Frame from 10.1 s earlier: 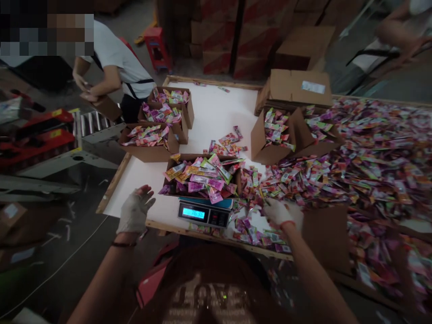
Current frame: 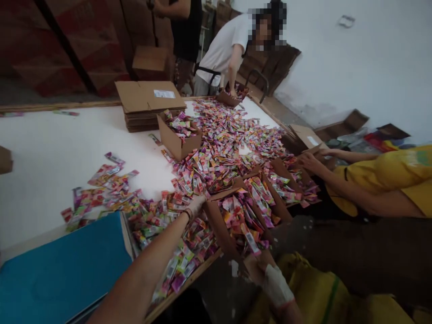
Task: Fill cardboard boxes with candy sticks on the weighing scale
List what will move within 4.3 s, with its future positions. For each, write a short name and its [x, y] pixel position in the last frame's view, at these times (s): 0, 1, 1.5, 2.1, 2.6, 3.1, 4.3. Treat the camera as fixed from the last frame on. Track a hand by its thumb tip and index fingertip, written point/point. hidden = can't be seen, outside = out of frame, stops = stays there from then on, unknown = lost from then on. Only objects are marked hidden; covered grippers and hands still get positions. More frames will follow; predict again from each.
open cardboard box of candy sticks: [236, 225] outside stops
handful of candy sticks: hidden hidden hidden [27, 278] outside [149, 216] hidden

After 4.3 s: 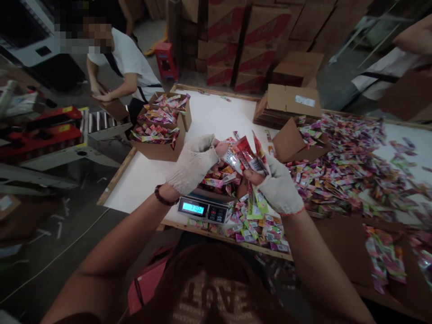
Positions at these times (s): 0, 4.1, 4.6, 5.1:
handful of candy sticks: hidden [256, 199] [281, 173] [286, 201]
left hand: [234, 144]/[220, 156] [160, 176]/[162, 175] [163, 169]/[164, 168] [158, 176]/[159, 178]
right hand: [239, 172]/[238, 155] [254, 208]/[253, 203] [273, 169]/[286, 168] [269, 190]/[272, 191]

